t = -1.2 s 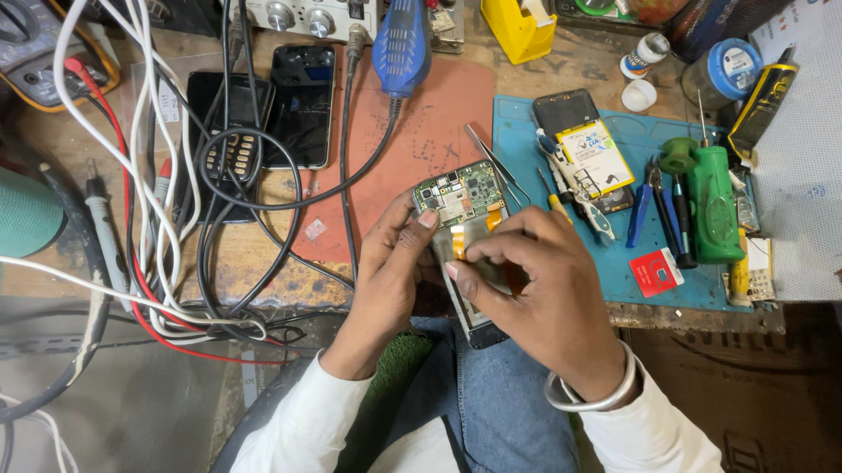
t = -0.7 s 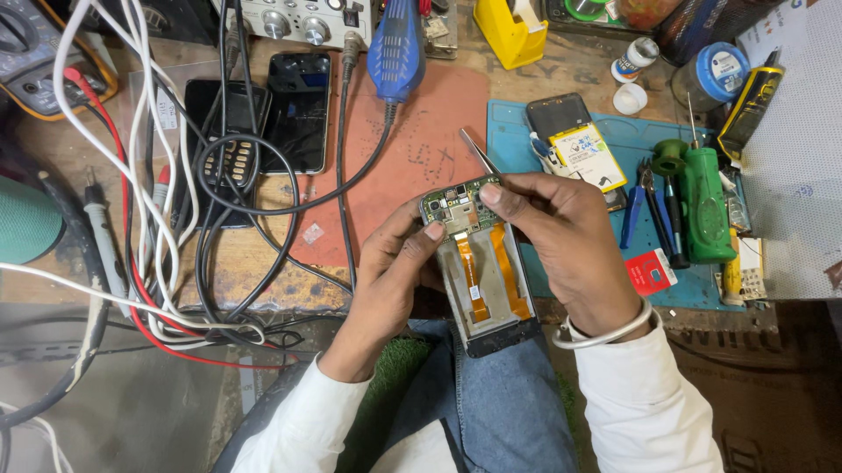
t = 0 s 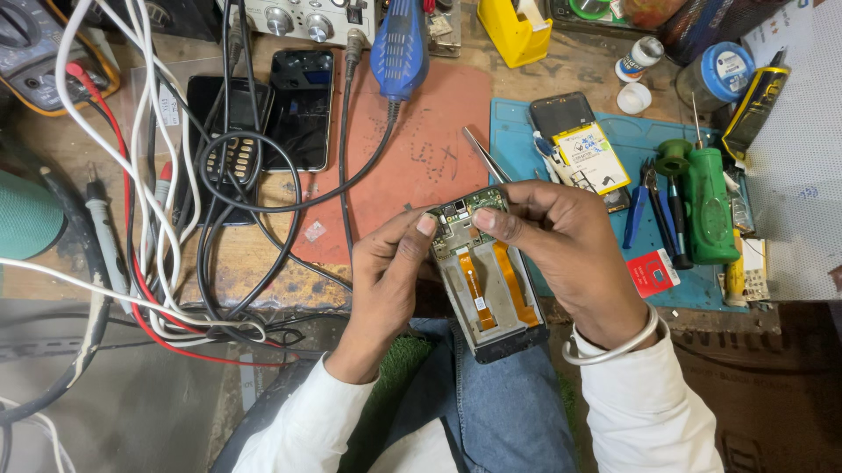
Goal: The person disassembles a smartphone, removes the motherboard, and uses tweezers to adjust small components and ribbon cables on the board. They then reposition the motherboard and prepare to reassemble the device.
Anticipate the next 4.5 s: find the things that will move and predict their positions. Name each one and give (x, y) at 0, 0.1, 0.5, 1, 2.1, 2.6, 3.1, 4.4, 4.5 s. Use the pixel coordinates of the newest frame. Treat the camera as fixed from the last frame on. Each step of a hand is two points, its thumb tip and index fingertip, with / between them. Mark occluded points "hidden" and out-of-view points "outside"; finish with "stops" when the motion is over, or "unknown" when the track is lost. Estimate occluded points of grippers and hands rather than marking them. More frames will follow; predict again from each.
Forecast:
opened smartphone with exposed motherboard: (484, 273) (485, 272) (471, 252) (446, 225) stops
left hand: (423, 224)/(449, 213) (421, 218)/(449, 213) (414, 218)/(417, 207) (387, 224)/(361, 200) (430, 327)/(384, 216) (424, 337)/(377, 203) (424, 332)/(393, 221) (415, 316)/(393, 221) (415, 316)/(393, 221)
right hand: (486, 216)/(475, 203) (482, 215)/(473, 202) (442, 235)/(465, 178) (424, 270)/(419, 213) (423, 260)/(415, 215) (424, 259)/(416, 214) (421, 257)/(415, 210) (592, 176)/(618, 155) (598, 168)/(617, 149)

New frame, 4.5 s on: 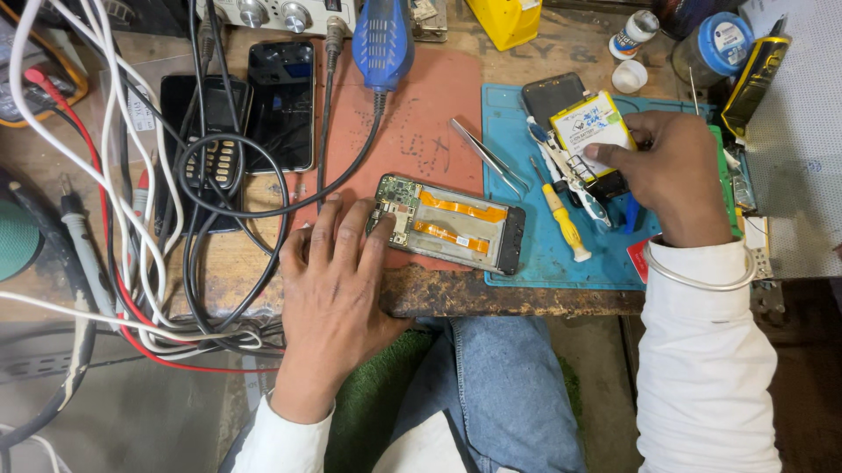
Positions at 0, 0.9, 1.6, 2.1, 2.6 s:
yellow and white phone battery: (593, 134) (651, 125) stops
right hand: (594, 150)/(613, 129) (639, 121)/(652, 109) (676, 193)/(689, 188) (608, 225)/(615, 209) (542, 195)/(554, 181)

